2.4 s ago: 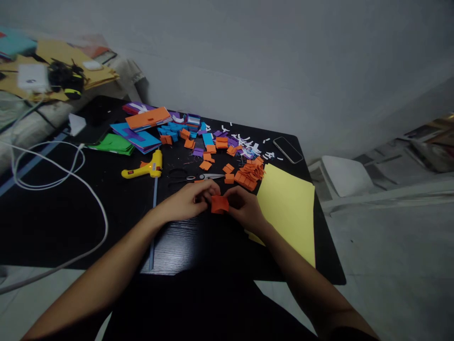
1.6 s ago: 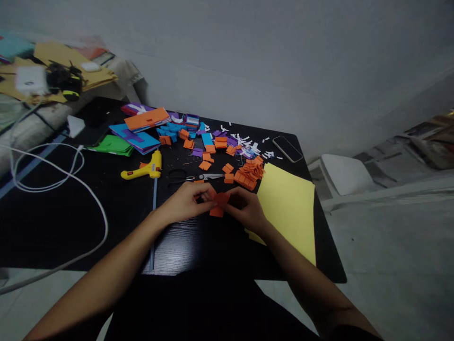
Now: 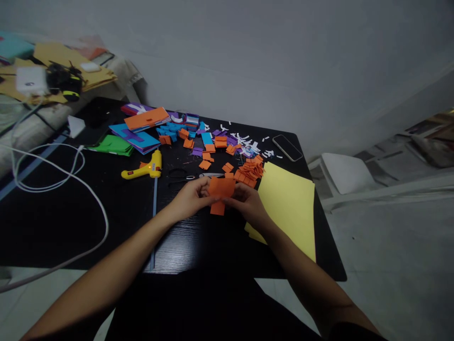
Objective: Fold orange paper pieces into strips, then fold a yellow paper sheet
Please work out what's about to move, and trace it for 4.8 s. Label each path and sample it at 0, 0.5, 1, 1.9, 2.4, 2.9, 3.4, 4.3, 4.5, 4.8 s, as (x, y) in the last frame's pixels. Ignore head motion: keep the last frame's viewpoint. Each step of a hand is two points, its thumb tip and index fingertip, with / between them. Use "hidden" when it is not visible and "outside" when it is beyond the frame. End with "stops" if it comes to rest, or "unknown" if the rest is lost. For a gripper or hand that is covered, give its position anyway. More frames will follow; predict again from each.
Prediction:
folded orange paper piece: (221, 192) (220, 191) (221, 192) (223, 189) (223, 191) (226, 204) stops
left hand: (222, 199)/(220, 191) (221, 199)/(219, 189) (221, 198)/(219, 188) (216, 188)/(219, 180) (220, 198)/(215, 188) (220, 199)/(218, 195) (215, 195)/(217, 195) (222, 198)/(219, 201) (222, 199)/(218, 202) (223, 200)/(218, 205)
right hand: (223, 200)/(227, 193) (223, 199)/(227, 190) (221, 199)/(226, 186) (223, 199)/(224, 187) (222, 198)/(222, 193) (223, 200)/(226, 194) (228, 196)/(224, 192) (225, 192)/(225, 198) (227, 189)/(227, 198) (228, 189)/(228, 197)

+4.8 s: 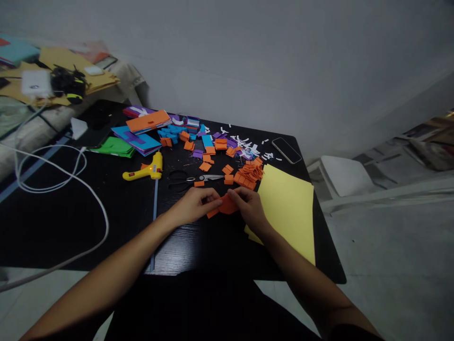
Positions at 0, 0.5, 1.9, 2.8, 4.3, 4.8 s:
folded orange paper piece: (224, 206) (224, 207) (220, 196) (223, 199) (220, 198) (226, 194)
left hand: (223, 202)/(218, 206) (224, 201)/(217, 208) (222, 199)/(221, 194) (218, 193)/(221, 195) (215, 186)/(211, 188) (214, 198)/(217, 191)
right hand: (228, 191)/(228, 199) (227, 191)/(229, 201) (226, 197)/(225, 193) (230, 196)/(227, 194) (223, 198)/(226, 190) (227, 196)/(231, 188)

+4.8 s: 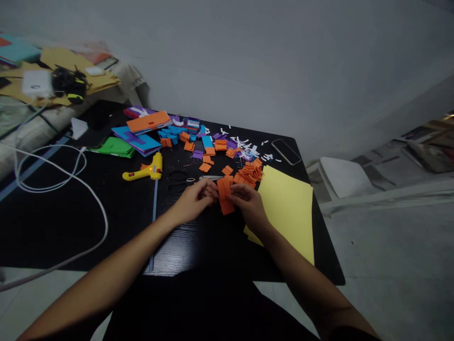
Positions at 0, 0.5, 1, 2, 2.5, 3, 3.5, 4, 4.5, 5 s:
folded orange paper piece: (226, 195) (222, 198) (222, 198) (221, 198) (217, 204) (216, 206) (214, 210) (217, 204) (222, 195) (220, 205)
left hand: (214, 198)/(217, 191) (218, 195)/(218, 194) (221, 196)/(219, 194) (220, 193)/(216, 199) (223, 196)/(211, 203) (223, 195)/(217, 199) (220, 190)/(218, 196) (218, 190)/(218, 192) (220, 197)/(217, 195) (217, 195)/(222, 196)
right hand: (226, 197)/(231, 189) (224, 199)/(226, 195) (223, 199)/(225, 194) (222, 198)/(221, 200) (219, 202)/(216, 204) (217, 205)/(215, 208) (215, 208)/(214, 212) (219, 202)/(217, 205) (224, 197)/(223, 196) (225, 198)/(225, 197)

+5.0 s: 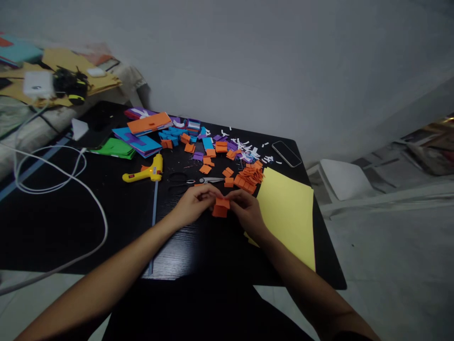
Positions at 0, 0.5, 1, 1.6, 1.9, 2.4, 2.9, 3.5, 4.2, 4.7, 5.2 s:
folded orange paper piece: (221, 207) (220, 203) (220, 203) (220, 204) (220, 204) (220, 204) (221, 202) (221, 204) (228, 191) (228, 188) (224, 195)
right hand: (226, 200)/(226, 199) (225, 200)/(228, 196) (225, 201)/(226, 195) (224, 198)/(222, 198) (225, 198)/(222, 199) (225, 198)/(223, 198) (227, 198)/(225, 197) (225, 200)/(224, 200) (234, 189)/(231, 186) (232, 191)/(231, 189) (227, 195)/(225, 193)

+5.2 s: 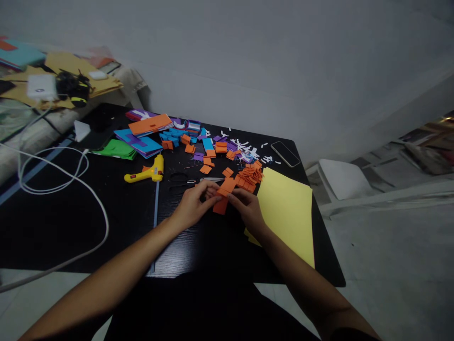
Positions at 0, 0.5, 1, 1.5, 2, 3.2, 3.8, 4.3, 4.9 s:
folded orange paper piece: (224, 195) (223, 195) (223, 198) (221, 196) (218, 196) (220, 193) (231, 179) stops
black-handled scissors: (196, 181) (196, 181) (196, 181) (196, 181) (196, 181) (196, 181) (196, 181) (195, 182) (198, 191)
left hand: (222, 197)/(220, 190) (220, 194)/(219, 192) (220, 194)/(219, 192) (217, 191)/(220, 184) (220, 195)/(219, 191) (208, 180)/(209, 185) (186, 186)/(184, 179) (179, 188)/(177, 184) (188, 206)/(178, 200)
right hand: (227, 195)/(225, 193) (224, 199)/(221, 197) (223, 205)/(221, 198) (225, 199)/(224, 201) (223, 200)/(222, 200) (225, 198)/(229, 197) (235, 187)/(236, 185) (236, 188)/(240, 185) (237, 188)/(242, 187)

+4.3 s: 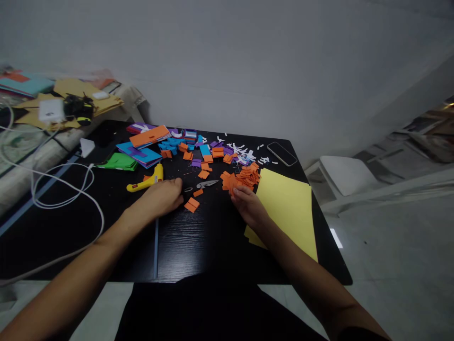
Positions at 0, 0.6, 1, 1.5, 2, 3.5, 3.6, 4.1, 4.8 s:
black-handled scissors: (193, 188) (194, 195) (209, 201) stops
left hand: (179, 195)/(177, 190) (188, 211)/(178, 206) (195, 213)/(193, 208) (192, 215)/(192, 212) (192, 213)/(193, 209) (193, 215)/(194, 212) (193, 214)/(194, 211) (194, 214)/(194, 212) (195, 212)/(189, 217)
right hand: (233, 190)/(238, 188) (234, 190)/(239, 189) (233, 194)/(238, 192) (230, 198)/(236, 195) stops

